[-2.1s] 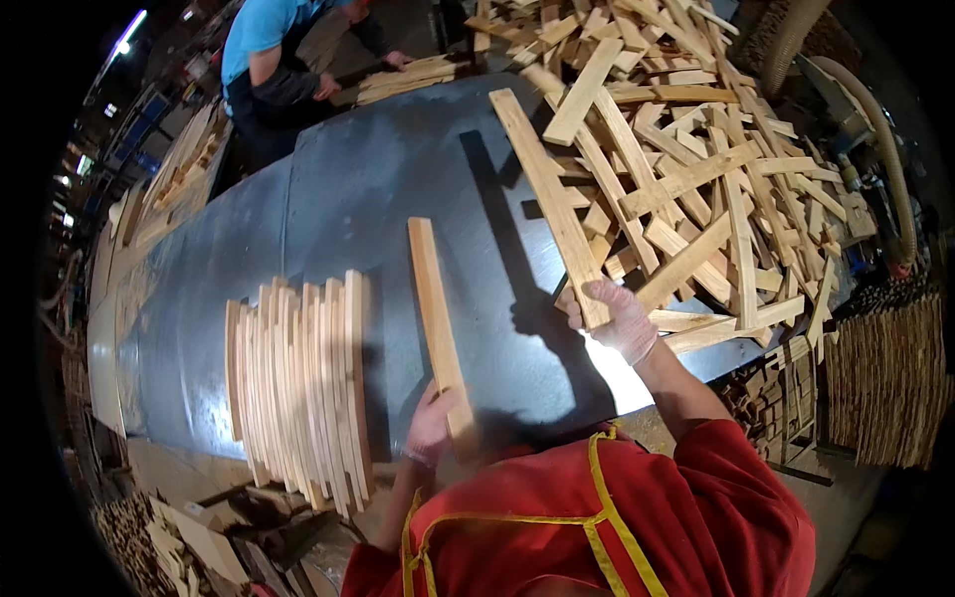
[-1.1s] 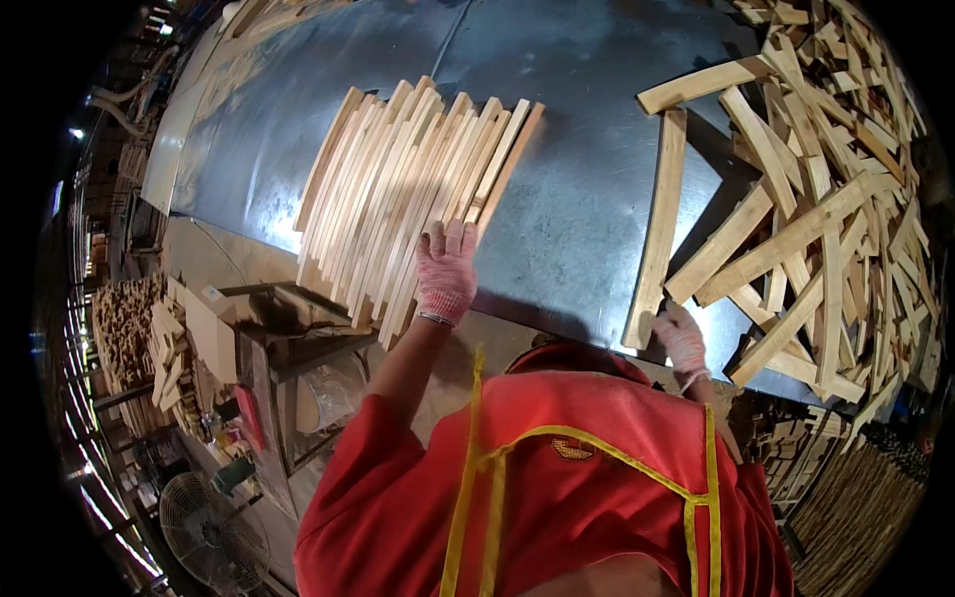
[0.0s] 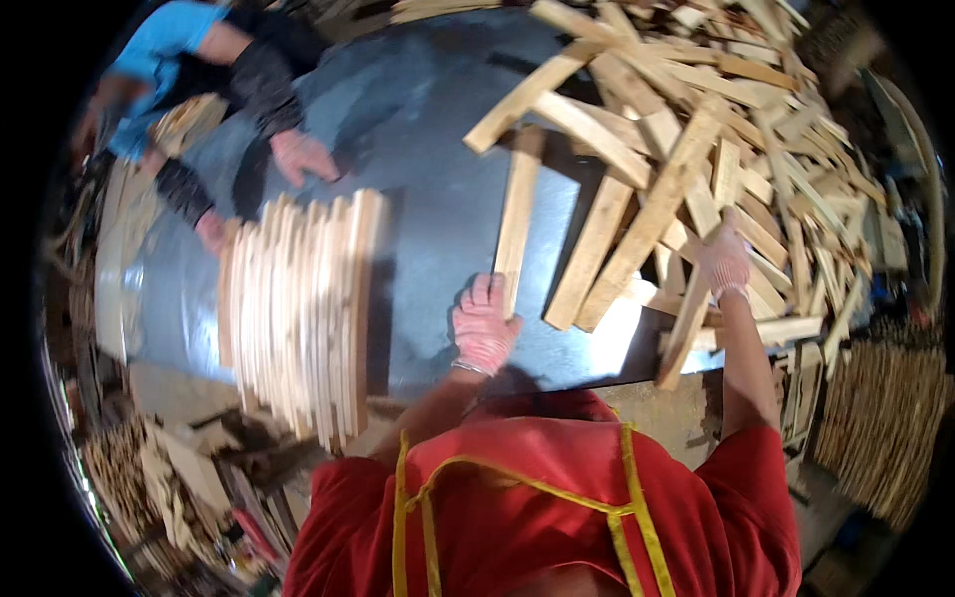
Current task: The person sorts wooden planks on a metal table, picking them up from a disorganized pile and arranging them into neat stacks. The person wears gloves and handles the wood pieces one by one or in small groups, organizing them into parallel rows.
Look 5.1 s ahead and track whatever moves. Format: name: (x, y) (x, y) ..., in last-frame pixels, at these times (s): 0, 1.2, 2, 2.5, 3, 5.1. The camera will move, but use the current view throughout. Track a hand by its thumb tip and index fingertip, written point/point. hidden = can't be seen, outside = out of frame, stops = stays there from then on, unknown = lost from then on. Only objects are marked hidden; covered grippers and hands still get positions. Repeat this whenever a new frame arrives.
wooden plank: (516, 216) (407, 311) (394, 287) (338, 276) (594, 56) outside
long wooden plank: (701, 284) (377, 258) (399, 247) (381, 225) (317, 269) (317, 269)
left hand: (518, 320)/(499, 279) (414, 369)/(399, 344) (419, 391)/(399, 377) (372, 401)/(374, 390) (467, 374)/(452, 331) (500, 378)/(492, 341)
right hand: (690, 240)/(729, 209) (424, 295)/(447, 239) (419, 342)/(431, 314) (391, 339)/(394, 313) (606, 80)/(597, 74) (702, 313)/(702, 294)

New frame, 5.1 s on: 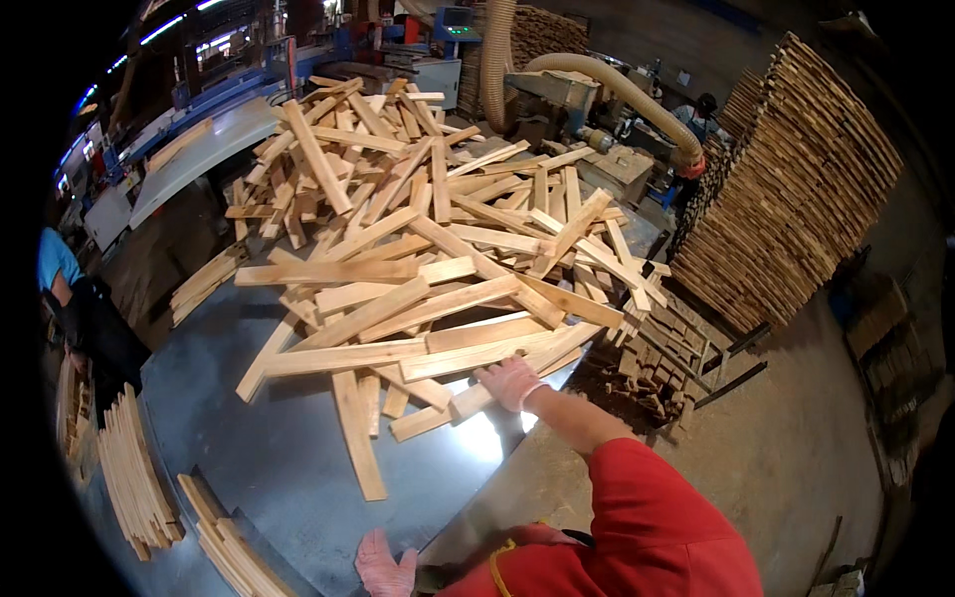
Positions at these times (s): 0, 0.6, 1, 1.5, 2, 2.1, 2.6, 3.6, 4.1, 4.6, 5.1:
wooden plank: (477, 355) (306, 449) (283, 538) (278, 570) (281, 578) (281, 578) hidden hidden hidden hidden hidden
wooden plank: (485, 394) (371, 507) (318, 572) outside (242, 585) (242, 585) (242, 585) hidden hidden hidden hidden
wooden plank: hidden hidden (334, 382) (334, 382) (355, 354) (366, 347) (255, 458) (297, 596) stops
wooden plank: hidden hidden hidden hidden hidden hidden hidden (317, 566) (318, 563) (328, 468) hidden
left hand: (410, 555)/(381, 535) (407, 528)/(357, 515) outside/(323, 590) outside outside outside/(309, 586) (356, 477)/(340, 457) outside outside (395, 590)/(359, 574) (391, 579)/(351, 572)
right hand: (496, 389)/(485, 378) (384, 489)/(372, 463) (317, 496)/(332, 490) (270, 549)/(282, 539) (351, 374)/(343, 345) (370, 368)/(358, 344) (286, 466)/(275, 440) (305, 568)/(317, 561) (314, 565)/(321, 564) (331, 493)/(328, 484) (435, 322)/(408, 299)

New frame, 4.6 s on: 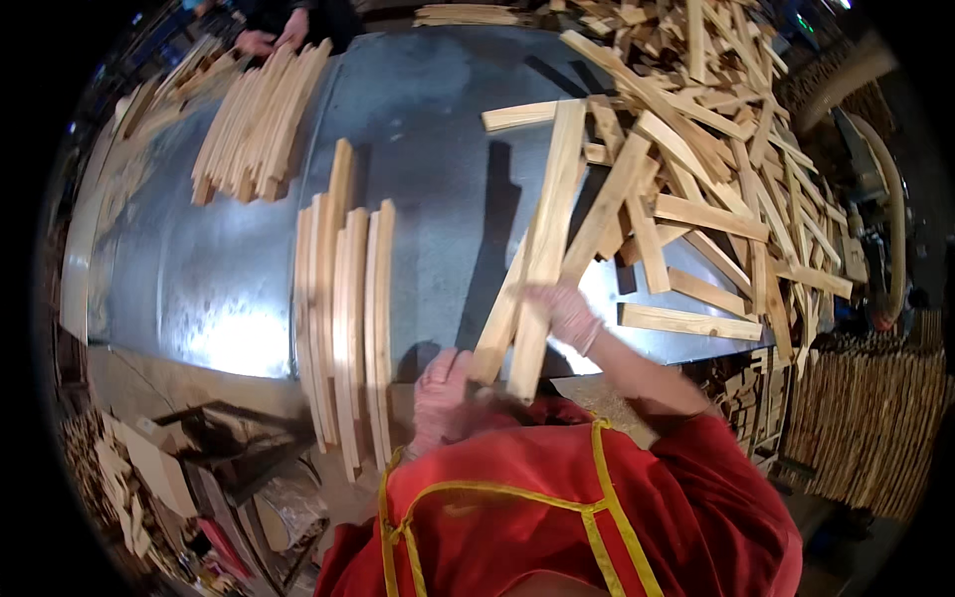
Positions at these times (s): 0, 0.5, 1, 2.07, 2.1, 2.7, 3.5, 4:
wooden plank: hidden (690, 173) (537, 269) (477, 265) (475, 272) (347, 337) (315, 358) (315, 358)
wooden plank: hidden hidden hidden hidden hidden (572, 294) (346, 318) (400, 278)
wooden plank: hidden hidden hidden (625, 181) (625, 181) (625, 181) (608, 157) (458, 298)
left hand: (489, 394)/(473, 356) (486, 379)/(460, 347) (372, 362)/(334, 344) (487, 363)/(451, 322) (482, 360)/(448, 321) (389, 397)/(364, 377) (405, 400)/(383, 378) (410, 464)/(409, 463)
right hand: (531, 269)/(527, 258) (698, 222)/(695, 188) (538, 210)/(533, 217) (625, 274)/(644, 241) (650, 283)/(669, 252) (568, 289)/(562, 253) (615, 198)/(636, 168) (465, 323)/(477, 312)

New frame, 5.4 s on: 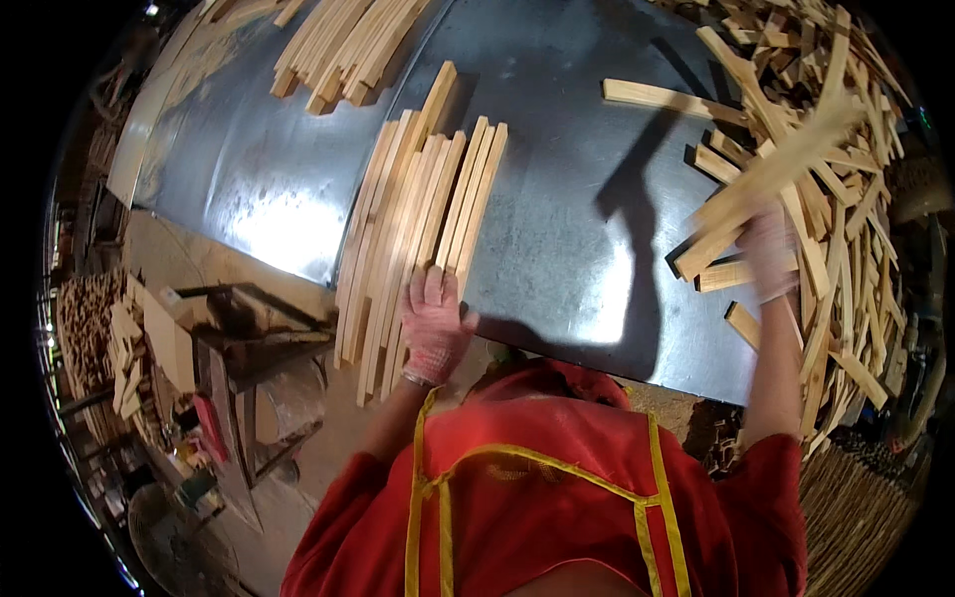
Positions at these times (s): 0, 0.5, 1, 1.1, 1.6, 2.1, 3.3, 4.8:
wooden plank: (776, 167) (531, 208) (807, 74) (859, 75) (853, 100) hidden hidden hidden
knotted wooden plank: hidden hidden (793, 104) (793, 104) (754, 111) (608, 200) (557, 263) hidden
wooden plank: hidden hidden hidden (798, 217) (748, 246) (616, 334) (618, 284) hidden
left hand: (476, 316)/(460, 274) (527, 284)/(511, 240) (525, 338)/(522, 300) (545, 350)/(547, 314) (579, 344)/(587, 305) (580, 278)/(590, 274) (542, 321)/(547, 294) (607, 373)/(625, 338)
right hand: (744, 211)/(736, 205) (586, 293)/(585, 286) (781, 176)/(780, 168) (830, 161)/(837, 154) (730, 230)/(756, 206) (623, 279)/(595, 277) (687, 268)/(692, 252) (842, 378)/(838, 375)

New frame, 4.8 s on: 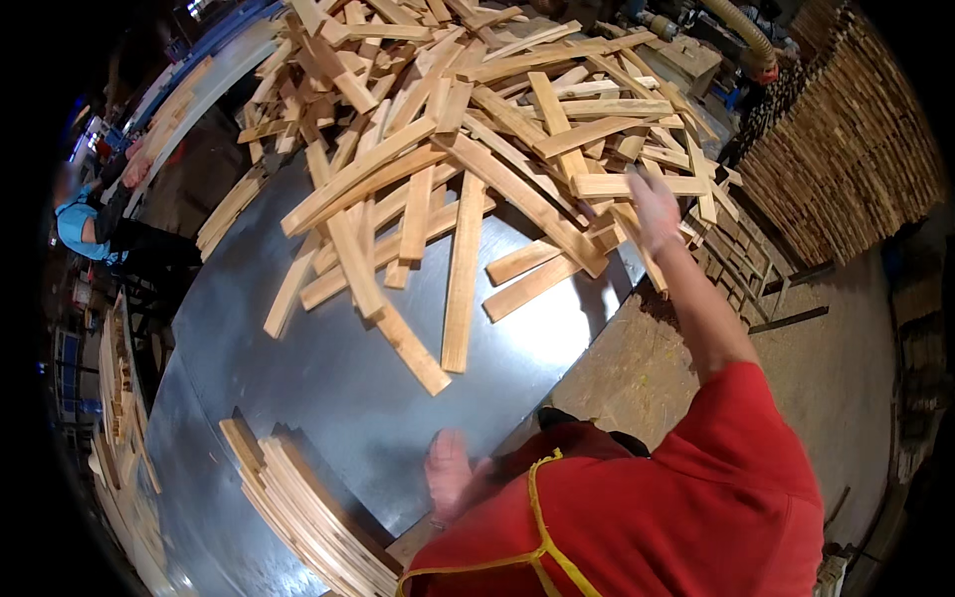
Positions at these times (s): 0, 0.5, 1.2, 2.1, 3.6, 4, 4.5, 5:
wooden plank: (642, 185) (624, 173) (363, 422) (335, 509) hidden hidden hidden hidden
short wooden plank: hidden hidden hidden (524, 130) (353, 446) (352, 440) (343, 447) (325, 478)
wooden plank: hidden hidden hidden hidden (284, 284) (296, 271) (389, 419) (376, 456)
wooden plank: hidden hidden hidden hidden (213, 327) (287, 546) stops
left hand: (483, 463)/(458, 436) (519, 411)/(503, 380) (414, 470)/(409, 466) (388, 497)/(353, 482) (402, 489)/(376, 488) (405, 491)/(382, 492) (395, 492)/(370, 493) (374, 513)/(345, 515)
right hand: (621, 179)/(626, 175) (598, 170)/(590, 178) (404, 428)/(402, 404) (493, 182)/(492, 183) (329, 218)/(338, 230) (320, 309)/(328, 308) (450, 420)/(444, 387) (403, 482)/(385, 444)

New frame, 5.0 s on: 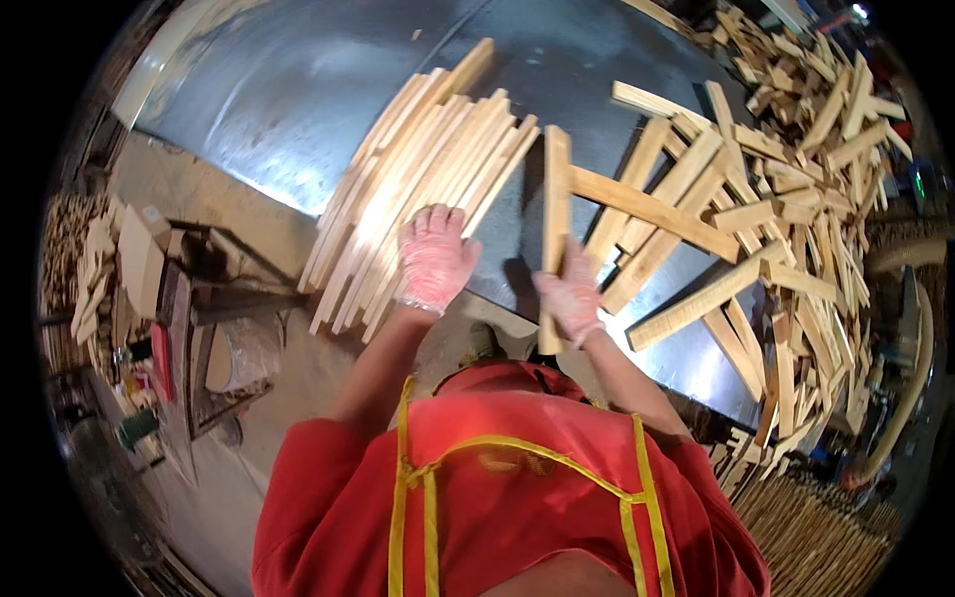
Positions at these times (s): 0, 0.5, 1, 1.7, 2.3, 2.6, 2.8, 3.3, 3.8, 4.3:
wooden plank: (555, 236) (493, 202) (472, 222) hidden hidden hidden hidden hidden hidden hidden
wooden plank: (654, 212) (686, 200) (651, 218) (451, 229) (480, 206) (483, 193) (510, 172) (596, 227) hidden hidden
wooden plank: (627, 194) (627, 194) (602, 198) (484, 220) (487, 205) (491, 185) (464, 166) (481, 191) (564, 136) hidden
wooden plank: (671, 190) (671, 190) (671, 190) (671, 190) (671, 190) (671, 190) (671, 190) (671, 190) (671, 190) (659, 149)
left hand: (473, 247)/(456, 212) (510, 267)/(506, 224) (560, 303)/(549, 273) (427, 312)/(445, 316) (412, 287)/(429, 295) (464, 270)/(463, 227) (463, 279)/(463, 245) (479, 272)/(477, 259) (531, 254)/(523, 214) (635, 229)/(620, 179)
right hand: (538, 273)/(565, 241) (653, 231)/(667, 198) (618, 232)/(612, 242) (496, 238)/(500, 239) (493, 242)/(509, 226) (482, 237)/(497, 221) (494, 238)/(494, 214) (520, 250)/(527, 259) (557, 261)/(544, 227) (701, 241)/(711, 220)

